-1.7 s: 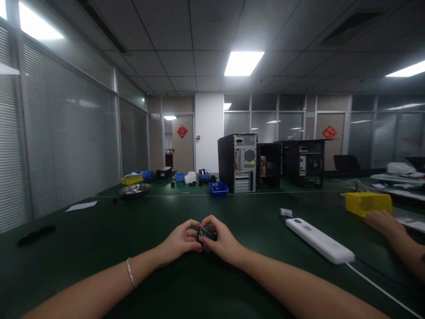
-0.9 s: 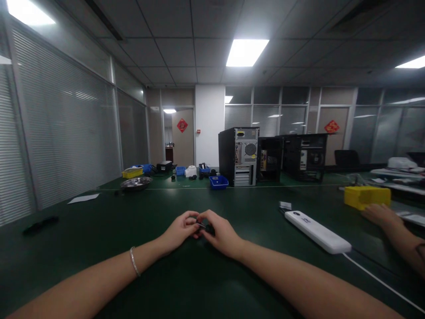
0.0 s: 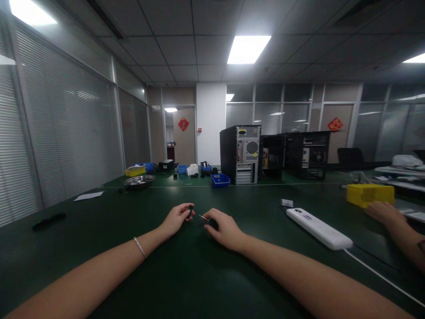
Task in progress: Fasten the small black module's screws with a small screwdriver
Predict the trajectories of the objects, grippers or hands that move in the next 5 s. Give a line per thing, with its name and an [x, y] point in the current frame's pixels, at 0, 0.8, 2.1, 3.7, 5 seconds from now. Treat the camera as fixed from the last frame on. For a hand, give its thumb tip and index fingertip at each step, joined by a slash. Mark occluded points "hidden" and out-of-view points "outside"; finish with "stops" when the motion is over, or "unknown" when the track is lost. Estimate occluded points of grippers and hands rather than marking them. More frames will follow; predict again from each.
small black module: [190, 213] [197, 217] [199, 221] [197, 216] [200, 218]
left hand: [194, 209]/[195, 205] [199, 217]/[202, 213] [201, 224]/[204, 220] [200, 216]/[203, 212] [201, 218]/[204, 213]

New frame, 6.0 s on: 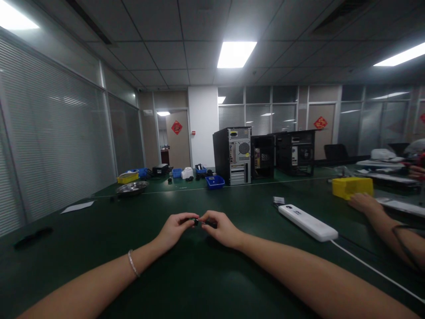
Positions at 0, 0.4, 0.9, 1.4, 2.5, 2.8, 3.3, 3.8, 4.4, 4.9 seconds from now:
small black module: [195, 222] [195, 221] [197, 242] [190, 234] [195, 221] [195, 221] [187, 216] [192, 218] [196, 220] [192, 222]
left hand: [196, 222]/[199, 218] [194, 219]/[200, 216] [201, 237]/[207, 242] [203, 240]/[198, 237] [201, 231]/[199, 216] [200, 223]/[200, 216] [191, 214]/[193, 211] [193, 217]/[197, 212] [198, 226]/[202, 219] [197, 226]/[202, 222]

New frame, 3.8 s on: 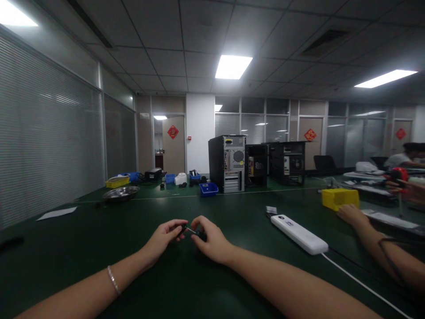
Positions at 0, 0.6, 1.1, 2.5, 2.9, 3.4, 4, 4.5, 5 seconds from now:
left hand: [184, 228]/[189, 223] [189, 238]/[194, 231] [188, 239]/[193, 233] [188, 236]/[190, 233] [189, 238]/[194, 234] [187, 232]/[189, 223] stops

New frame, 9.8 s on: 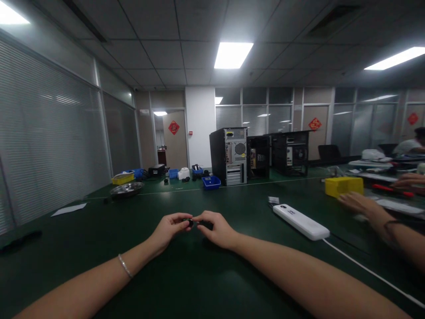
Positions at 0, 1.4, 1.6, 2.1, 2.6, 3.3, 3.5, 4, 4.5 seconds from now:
small black module: [190, 222] [187, 220] [188, 220] [188, 221] [187, 218] [187, 217] [188, 219] [187, 227] [187, 236]

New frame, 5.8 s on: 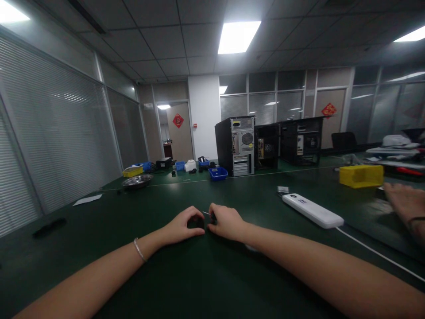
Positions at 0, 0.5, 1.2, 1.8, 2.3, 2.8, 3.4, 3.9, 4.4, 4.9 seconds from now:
small black module: [195, 222] [195, 221] [196, 220] [201, 212] [202, 212] [190, 205] [193, 205] [196, 203] [196, 203] [199, 206]
small screwdriver: [212, 215] [213, 217] [214, 215] [212, 211] [210, 213] [216, 206] [216, 208] [215, 206] stops
left hand: [203, 229]/[205, 221] [204, 229]/[205, 219] [203, 228]/[206, 216] [206, 222]/[207, 206] [205, 216]/[206, 206] [193, 203]/[195, 199] [193, 202]/[198, 199] [196, 202]/[201, 200] [196, 202]/[198, 198] [198, 205]/[201, 205]
right hand: [210, 222]/[209, 216] [211, 222]/[210, 217] [211, 220]/[210, 214] [203, 215]/[202, 208] [202, 217]/[201, 211] [209, 207]/[208, 201] [207, 211]/[206, 208] [208, 210]/[206, 210] [207, 211]/[205, 210] [208, 209]/[200, 203]

